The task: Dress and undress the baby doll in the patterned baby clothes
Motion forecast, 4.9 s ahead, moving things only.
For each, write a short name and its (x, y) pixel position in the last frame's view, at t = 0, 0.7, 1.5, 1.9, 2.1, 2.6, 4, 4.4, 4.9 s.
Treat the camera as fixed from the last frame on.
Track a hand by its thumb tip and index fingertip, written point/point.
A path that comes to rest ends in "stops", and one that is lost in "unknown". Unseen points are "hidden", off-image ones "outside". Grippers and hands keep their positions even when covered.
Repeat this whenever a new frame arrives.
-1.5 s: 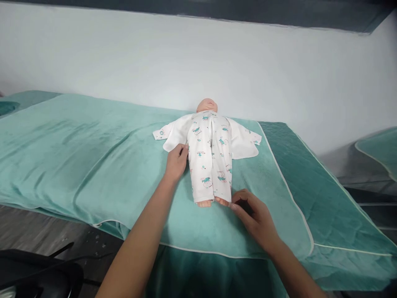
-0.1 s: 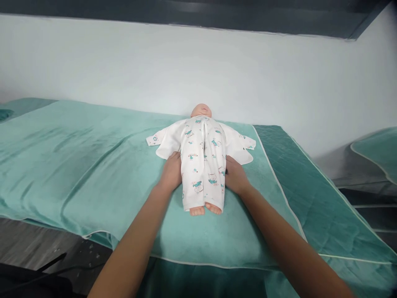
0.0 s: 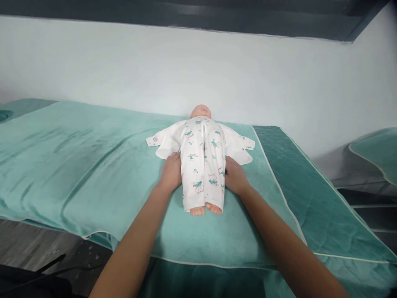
white patterned baby pants: (203, 168) (199, 178) stops
left hand: (188, 165)/(188, 166) (173, 162)/(178, 165) (171, 161)/(177, 163) (171, 161)/(177, 162) (171, 161)/(177, 162) (167, 160)/(173, 158) (184, 129)/(188, 128) (200, 119)/(207, 122) (198, 118)/(200, 121)
right hand: (215, 170)/(211, 167) (232, 166)/(227, 166) (242, 145)/(245, 148) (215, 167)/(215, 158) (217, 164)/(215, 162) (214, 159)/(214, 165) (210, 123)/(206, 122) stops

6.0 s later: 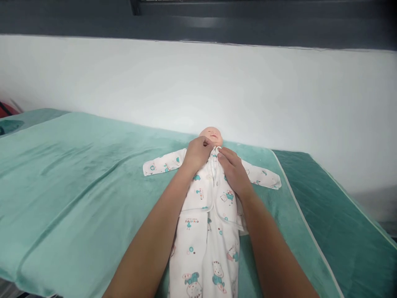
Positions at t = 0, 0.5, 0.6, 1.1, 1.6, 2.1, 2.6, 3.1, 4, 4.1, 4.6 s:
left hand: (212, 145)/(213, 149) (212, 146)/(213, 149) (212, 146)/(213, 149) (212, 149)/(212, 151) (215, 151)/(209, 155) (213, 154)/(211, 154) (211, 154)/(207, 156) (210, 154)/(208, 156) (204, 150)/(216, 150) stops
right hand: (219, 155)/(215, 149) (218, 149)/(212, 147) (217, 150)/(213, 149) (215, 154)/(214, 151) (215, 156)/(214, 153) (214, 155)/(215, 151) (214, 155)/(215, 152) (218, 153)/(215, 153) (219, 151)/(215, 154) (219, 150)/(215, 155) (219, 150)/(218, 160)

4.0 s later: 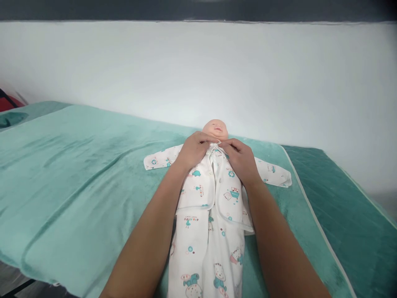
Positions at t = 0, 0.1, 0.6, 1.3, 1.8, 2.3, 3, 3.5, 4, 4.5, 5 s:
left hand: (207, 144)/(220, 144) (207, 144)/(218, 144) (205, 144)/(217, 143) (206, 143)/(218, 142) (207, 146)/(212, 145) (214, 160)/(209, 161) (218, 156)/(216, 159) (218, 159)/(215, 163) (219, 160)/(215, 166) (210, 164)/(214, 164) (208, 165)/(206, 169)
right hand: (223, 145)/(219, 149) (224, 144)/(219, 149) (224, 144)/(223, 154) (224, 145)/(217, 142) (226, 149)/(229, 157) (223, 162)/(225, 167) (221, 156)/(222, 165) (222, 154)/(221, 164) (221, 154)/(220, 162) stops

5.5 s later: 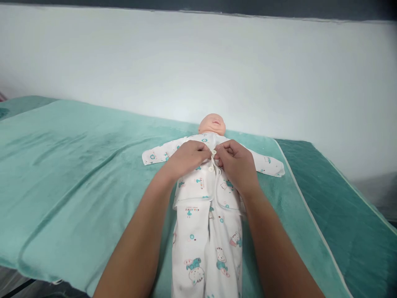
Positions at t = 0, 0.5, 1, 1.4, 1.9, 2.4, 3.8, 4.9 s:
white patterned baby shirt: (212, 170) (210, 169) (210, 172) (219, 175) (216, 173) (218, 172) (215, 173) (213, 173)
left hand: (209, 157)/(200, 159) (211, 163)/(207, 170) (215, 171)/(209, 174) (217, 172)/(210, 173) (218, 169)/(210, 169) (217, 171)/(215, 166) (218, 173)/(212, 168) (214, 172)/(219, 171)
right hand: (217, 148)/(217, 155) (211, 165)/(228, 175) (218, 172)/(231, 186) (225, 163)/(225, 176) (217, 162)/(220, 180) (222, 158)/(221, 170) (216, 165)/(218, 168) (222, 164)/(223, 167)

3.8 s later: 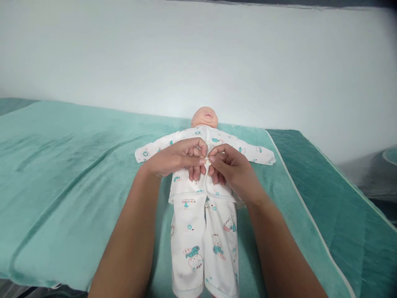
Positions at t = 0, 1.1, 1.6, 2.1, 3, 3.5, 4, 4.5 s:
white patterned baby shirt: (206, 161) (204, 162) (205, 164) (205, 158) (207, 158) (208, 161) (209, 177) (209, 177)
left hand: (210, 163)/(205, 159) (207, 163)/(211, 162) (162, 160)/(170, 145) (140, 161)/(143, 147) (135, 157)/(141, 145) (134, 172)/(137, 154) (166, 279)/(172, 260) (172, 293)/outside
right hand: (208, 156)/(210, 159) (214, 154)/(215, 158) (223, 156)/(220, 142) unknown

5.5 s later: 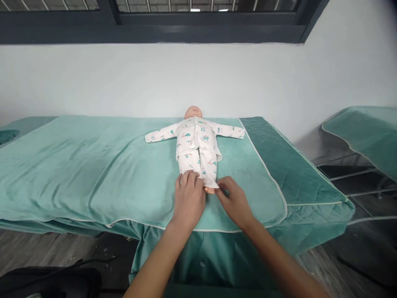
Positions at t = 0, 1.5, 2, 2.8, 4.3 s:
white patterned baby pants: (198, 166) (199, 172) (198, 173) (199, 168) (202, 176)
left hand: (201, 188)/(205, 186) (175, 183)/(173, 177) (182, 138)/(184, 137) (186, 134)/(185, 130) (150, 133)/(156, 130)
right hand: (216, 188)/(216, 189) (226, 166)/(227, 159) (210, 139)/(209, 135) (210, 133)/(208, 127) (238, 134)/(239, 127)

